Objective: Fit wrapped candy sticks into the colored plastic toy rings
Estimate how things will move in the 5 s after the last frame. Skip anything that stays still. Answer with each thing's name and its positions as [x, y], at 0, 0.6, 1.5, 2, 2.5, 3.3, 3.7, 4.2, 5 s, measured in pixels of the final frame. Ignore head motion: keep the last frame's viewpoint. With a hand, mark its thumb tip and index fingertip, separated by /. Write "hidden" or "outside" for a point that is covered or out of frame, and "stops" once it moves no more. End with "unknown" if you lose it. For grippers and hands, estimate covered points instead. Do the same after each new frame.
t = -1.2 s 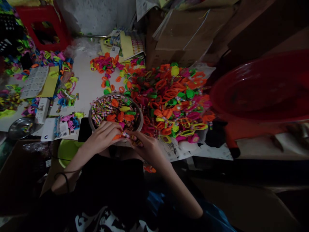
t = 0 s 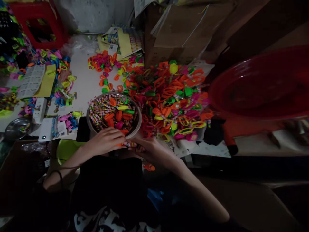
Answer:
orange plastic toy ring: [123, 144] [119, 148] [145, 124] [158, 112] hidden hidden hidden hidden hidden
orange plastic toy ring: [125, 131] [125, 131] [125, 131] [125, 131] [121, 132] [122, 139] [121, 142] [120, 146] [119, 145]
small bunch of wrapped candy sticks: [132, 146] [132, 149] [134, 157] [180, 124] [146, 135] [135, 144] [133, 144] [132, 149] [132, 152]
left hand: [123, 145]/[124, 142] [127, 151]/[123, 148] [127, 160]/[124, 158] [119, 134]/[119, 128] [124, 134]/[121, 134] [128, 146]/[123, 140] [126, 148]/[123, 142] [123, 148]/[121, 146] [124, 149]/[121, 148]
right hand: [132, 149]/[125, 144] [132, 154]/[131, 153] [135, 162]/[133, 162] [171, 126]/[170, 129] [142, 138]/[143, 136] [133, 145]/[126, 140] [132, 147]/[125, 142] [134, 150]/[122, 141] [134, 151]/[122, 141]

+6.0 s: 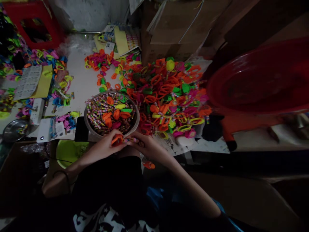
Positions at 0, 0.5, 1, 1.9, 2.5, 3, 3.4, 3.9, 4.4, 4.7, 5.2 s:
orange plastic toy ring: [117, 140] [116, 142] [116, 145] [120, 150] [118, 144] [171, 75] hidden hidden hidden hidden hidden
orange plastic toy ring: [109, 122] [109, 122] [109, 122] [109, 122] [109, 122] [109, 122] [109, 121] [117, 129] [118, 134] [118, 136] [150, 114]
small bunch of wrapped candy sticks: [132, 140] [132, 144] [132, 145] [132, 150] [130, 146] [188, 107] [146, 124] [128, 132] [126, 134] [124, 137] [145, 126]
left hand: [125, 144]/[123, 138] [124, 148]/[121, 143] [123, 147]/[120, 145] [123, 150]/[122, 146] [121, 145]/[120, 143] [110, 124]/[105, 122] [111, 124]/[107, 123] [119, 132]/[117, 127] [122, 137]/[118, 130] [120, 137]/[119, 133] [121, 142]/[119, 141]
right hand: [127, 143]/[124, 141] [127, 147]/[126, 147] [125, 149]/[126, 148] [132, 150]/[124, 147] [126, 144]/[120, 141] [180, 106]/[175, 103] [143, 124]/[142, 123] [126, 135]/[122, 128] [126, 137]/[121, 131] [124, 140]/[121, 135] [125, 147]/[124, 144]

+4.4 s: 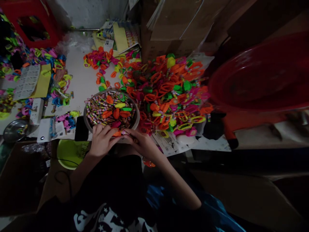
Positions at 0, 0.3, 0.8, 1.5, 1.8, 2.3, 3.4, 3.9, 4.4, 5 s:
orange plastic toy ring: [117, 134] [117, 137] [150, 114] [197, 81] hidden hidden hidden hidden hidden hidden
orange plastic toy ring: [107, 114] [107, 114] [107, 114] [107, 114] [107, 116] [118, 129] [113, 141] [112, 139] [114, 143] [166, 93]
small bunch of wrapped candy sticks: [126, 133] [124, 137] [145, 125] [175, 108] [162, 116] [135, 133] [125, 141] [124, 141] [123, 141] [175, 109]
left hand: [121, 136]/[118, 130] [119, 137]/[118, 132] [121, 142]/[119, 141] [104, 119]/[103, 114] [110, 121]/[108, 120] [124, 137]/[117, 135] [118, 142]/[115, 142] [118, 144]/[118, 137] [117, 143]/[116, 143] [111, 132]/[109, 134]
right hand: [125, 137]/[121, 130] [124, 140]/[120, 135] [124, 146]/[124, 143] [169, 111]/[165, 111] [145, 125]/[143, 122] [132, 134]/[127, 130] [125, 145]/[119, 140] [123, 145]/[118, 140] [121, 145]/[118, 141] [169, 119]/[170, 113]

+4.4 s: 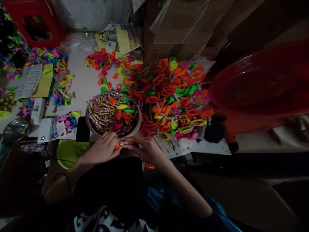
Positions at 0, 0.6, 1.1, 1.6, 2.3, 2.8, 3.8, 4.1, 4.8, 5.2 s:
orange plastic toy ring: [118, 144] [170, 96] hidden hidden hidden hidden hidden hidden hidden hidden
pink plastic toy ring: [118, 126] [118, 126] [118, 126] [117, 127] [116, 129] [113, 131] hidden hidden hidden hidden
small bunch of wrapped candy sticks: [127, 143] [178, 112] hidden hidden hidden hidden hidden hidden hidden hidden
handful of wrapped candy sticks: hidden hidden hidden hidden hidden hidden hidden hidden [114, 130] [114, 121]
left hand: [120, 145]/[119, 144] [113, 133]/[111, 135] [115, 129]/[115, 125] [116, 129]/[115, 127] [115, 129]/[115, 129] [114, 130]/[114, 130] [115, 132]/[114, 135] [114, 132]/[114, 133] [115, 133]/[113, 122] [100, 127]/[97, 120]
right hand: [125, 147]/[122, 142] [172, 122]/[173, 115] [132, 124]/[126, 119] [128, 123]/[122, 117] [123, 124]/[121, 121] [124, 125]/[121, 121] [115, 124]/[113, 122] [115, 125]/[112, 121] [113, 132]/[110, 127] [115, 122]/[113, 118]

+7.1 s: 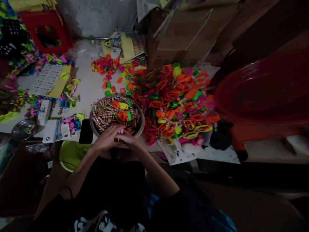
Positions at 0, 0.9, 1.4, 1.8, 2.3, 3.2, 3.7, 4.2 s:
handful of wrapped candy sticks: [119, 137] [131, 127] [125, 126] [120, 126] [133, 125] [136, 130] [136, 137] [134, 139]
left hand: [123, 141]/[125, 127] [106, 127]/[107, 125] [101, 127]/[103, 125] [97, 129]/[100, 127] [106, 132]/[108, 130] [122, 130]/[124, 127] [127, 134]/[126, 132] [126, 136]/[125, 132]
right hand: [114, 136]/[114, 133] [126, 126]/[128, 130] [119, 121]/[117, 120] [121, 127]/[120, 121] [126, 128]/[126, 125] [136, 133]/[134, 130] [138, 137]/[132, 134] [140, 139]/[131, 132]

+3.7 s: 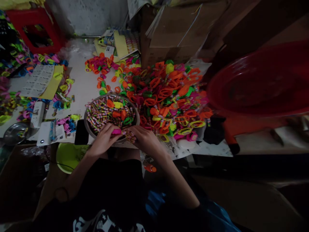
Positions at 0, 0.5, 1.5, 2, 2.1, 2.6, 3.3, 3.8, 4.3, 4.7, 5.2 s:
pink plastic toy ring: [116, 131] [117, 134] [125, 142] [129, 145] [144, 127] hidden hidden hidden hidden hidden hidden
green plastic toy ring: [127, 121] [127, 121] [127, 121] [127, 121] [127, 121] [133, 119] [128, 128] [121, 137] [120, 138] hidden hidden
handful of wrapped candy sticks: [130, 136] [127, 139] [123, 144] [141, 144] [164, 128] [155, 122] [144, 130] [133, 135] [130, 139] [127, 144] [127, 144]
left hand: [121, 134]/[120, 131] [120, 136]/[118, 132] [118, 136]/[119, 135] [123, 137]/[121, 131] [123, 129]/[122, 126] [131, 121]/[130, 119] [124, 131]/[128, 124] [123, 138]/[123, 136] [122, 138]/[124, 128] [119, 141]/[125, 135] [121, 145]/[121, 143]
right hand: [131, 136]/[126, 134] [133, 139]/[124, 132] [125, 140]/[121, 138] [144, 143]/[141, 142] [161, 128]/[156, 128] [148, 124]/[151, 122] [140, 133]/[140, 130] [132, 138]/[129, 133] [131, 142]/[125, 135] [128, 147]/[124, 141] [127, 149]/[126, 147]

